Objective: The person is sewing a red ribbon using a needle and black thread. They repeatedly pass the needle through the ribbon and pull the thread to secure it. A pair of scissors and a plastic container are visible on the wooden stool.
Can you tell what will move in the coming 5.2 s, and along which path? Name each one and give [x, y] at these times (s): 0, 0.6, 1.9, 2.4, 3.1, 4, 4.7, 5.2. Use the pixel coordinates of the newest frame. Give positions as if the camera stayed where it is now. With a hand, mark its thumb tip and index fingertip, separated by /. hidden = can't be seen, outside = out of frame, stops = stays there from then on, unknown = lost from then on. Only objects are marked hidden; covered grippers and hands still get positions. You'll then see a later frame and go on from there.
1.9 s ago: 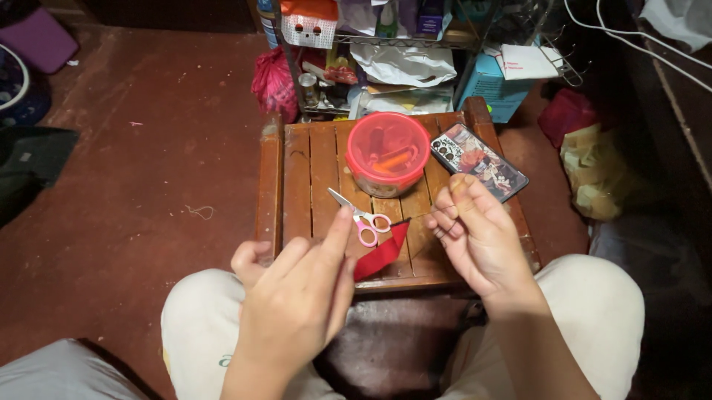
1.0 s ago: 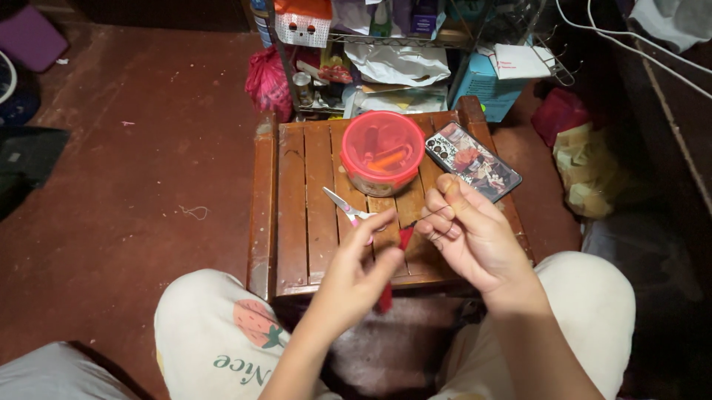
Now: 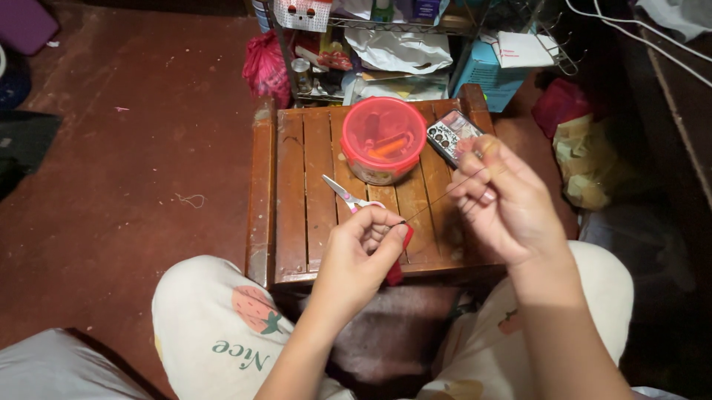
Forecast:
red ribbon: [397, 264] hidden [396, 248] [398, 266] [382, 279] [365, 254] [352, 261] [347, 255]
needle with black thread: [475, 164] [527, 142] [423, 195] [412, 206] [402, 203] [392, 210] [442, 170] [459, 155]
left hand: [404, 229]/[403, 232] [388, 227]/[381, 223] [394, 237]/[371, 204] [392, 241]/[373, 206] [378, 237]/[357, 203] [372, 233]/[368, 211] [362, 232]/[361, 219] [363, 232]/[361, 222]
right hand: [489, 150]/[478, 151] [548, 123]/[541, 132] [430, 183]/[429, 184] [423, 203]/[418, 202] [412, 205]/[411, 203] [406, 211]/[393, 216] [454, 162]/[445, 171] [477, 139]/[468, 149]

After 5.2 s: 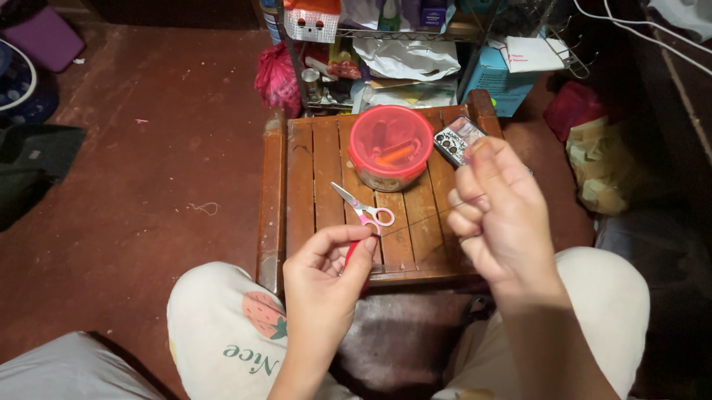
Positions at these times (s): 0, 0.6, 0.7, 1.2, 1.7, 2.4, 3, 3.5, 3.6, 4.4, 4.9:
red ribbon: [356, 264] [358, 298] [357, 292] [364, 278] [401, 302] [387, 221] [383, 159] [378, 151] [377, 155] [388, 178] [372, 182]
needle with black thread: [465, 166] [493, 153] [493, 156] [458, 214] [463, 210] [438, 120] [432, 122] [436, 155] [439, 148] [486, 82] [435, 168]
left hand: [371, 242]/[369, 232] [372, 244]/[371, 233] [368, 240]/[366, 230] [384, 242]/[371, 209] [405, 282]/[403, 234] [405, 130]/[411, 129] [411, 135]/[411, 132] [404, 135]/[402, 127] [407, 140]/[405, 133] [416, 172]/[418, 170] [408, 167]/[406, 168]
right hand: [483, 149]/[474, 159] [511, 137]/[504, 147] [511, 142]/[506, 150] [467, 211]/[461, 217] [480, 212]/[469, 207] [466, 121]/[445, 122] [450, 121]/[437, 125] [443, 159]/[432, 166] [454, 150]/[443, 157] [495, 74]/[485, 87] [454, 177]/[453, 159]

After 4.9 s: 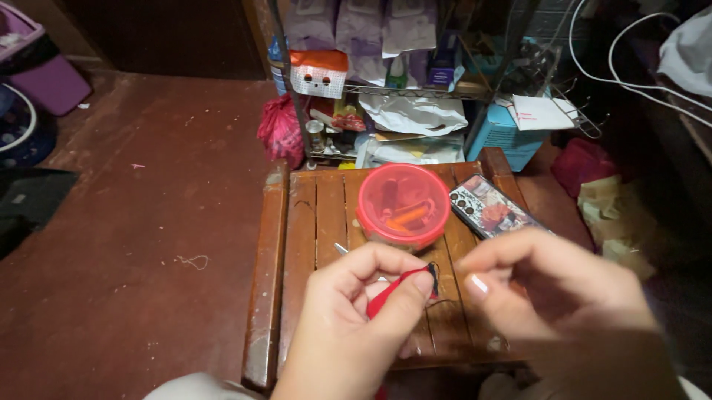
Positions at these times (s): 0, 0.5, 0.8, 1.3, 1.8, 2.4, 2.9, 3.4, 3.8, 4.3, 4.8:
red ribbon: [384, 298] [371, 292] [370, 291] [370, 291] [381, 283] [385, 280] [376, 286] [377, 287] [374, 291] stops
needle with black thread: [456, 274] [432, 275] [430, 272] [431, 275] [431, 277] [432, 277] [438, 270] [433, 276] stops
left hand: [427, 283]/[425, 281] [411, 270]/[413, 269] [410, 268]/[412, 264] [408, 267]/[412, 263] [403, 269]/[398, 253] [402, 269]/[396, 249] [411, 271]/[416, 271] [412, 273]/[414, 274] [412, 270]/[415, 272] [411, 273]/[413, 265] [408, 268]/[399, 258]
right hand: [480, 289]/[477, 265] [453, 300]/[445, 274] [452, 295]/[444, 272] [452, 299]/[442, 273] [452, 298]/[443, 274] [453, 299]/[443, 275] [458, 288]/[454, 263] [454, 297]/[442, 278] stops

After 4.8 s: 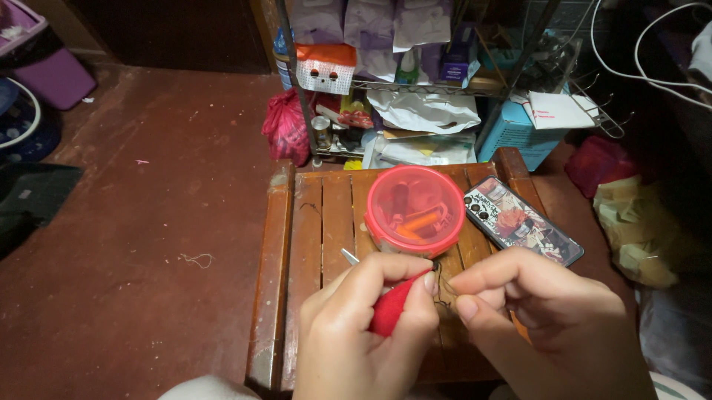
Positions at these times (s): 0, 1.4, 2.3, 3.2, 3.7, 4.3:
red ribbon: [390, 307] [432, 281] [431, 275] [386, 310] [379, 306] [402, 301]
left hand: [429, 281]/[419, 270] [424, 291]/[425, 263] [422, 297]/[421, 271] [418, 286]/[408, 278] [418, 284]/[407, 278] [426, 288]/[419, 282]

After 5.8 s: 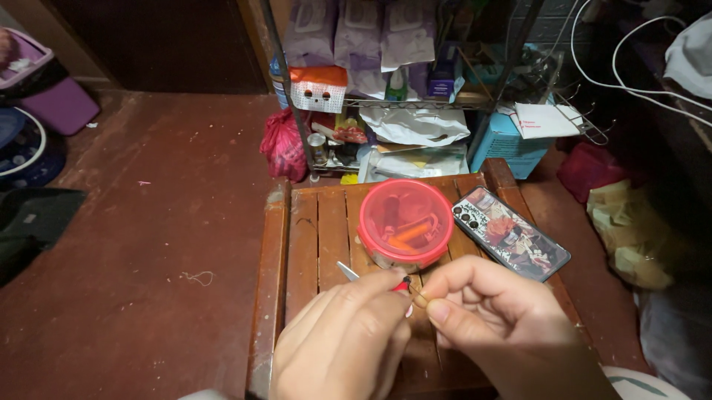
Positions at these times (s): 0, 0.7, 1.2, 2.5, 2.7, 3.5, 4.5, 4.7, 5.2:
red ribbon: [400, 288] [389, 312] [366, 315] [401, 292] [372, 334] [342, 311] [348, 309] [349, 310] [384, 297]
left hand: [407, 311]/[396, 298] [402, 316]/[399, 311] [406, 291]/[393, 273] [410, 313]/[399, 303] [397, 314]/[394, 307] [381, 299]/[373, 284] [391, 295]/[384, 283] [392, 301]/[387, 290] [396, 335]/[397, 310]

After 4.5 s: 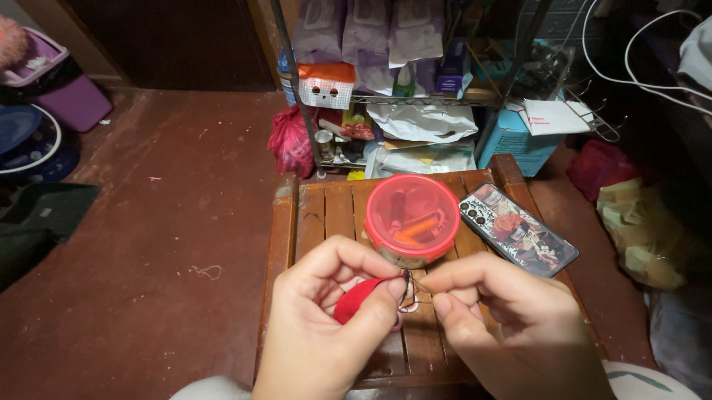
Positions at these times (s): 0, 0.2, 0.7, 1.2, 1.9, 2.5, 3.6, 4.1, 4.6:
red ribbon: [355, 300] [356, 302] [391, 288] [384, 301] [394, 287] [392, 291] [392, 302] [395, 283] [366, 298]
left hand: [398, 287]/[391, 275] [399, 293]/[394, 282] [402, 326]/[404, 300] [400, 336]/[400, 306] [395, 318]/[393, 304] [397, 324]/[397, 305] [422, 293]/[406, 273] [401, 282]/[405, 263] [402, 283]/[400, 271]
right hand: [443, 306]/[433, 288] [443, 306]/[434, 289] [443, 303]/[435, 288] [436, 308]/[423, 298] [439, 313]/[425, 294] [447, 314]/[431, 295] [443, 301]/[436, 285] [437, 301]/[436, 278] [433, 304]/[428, 281]

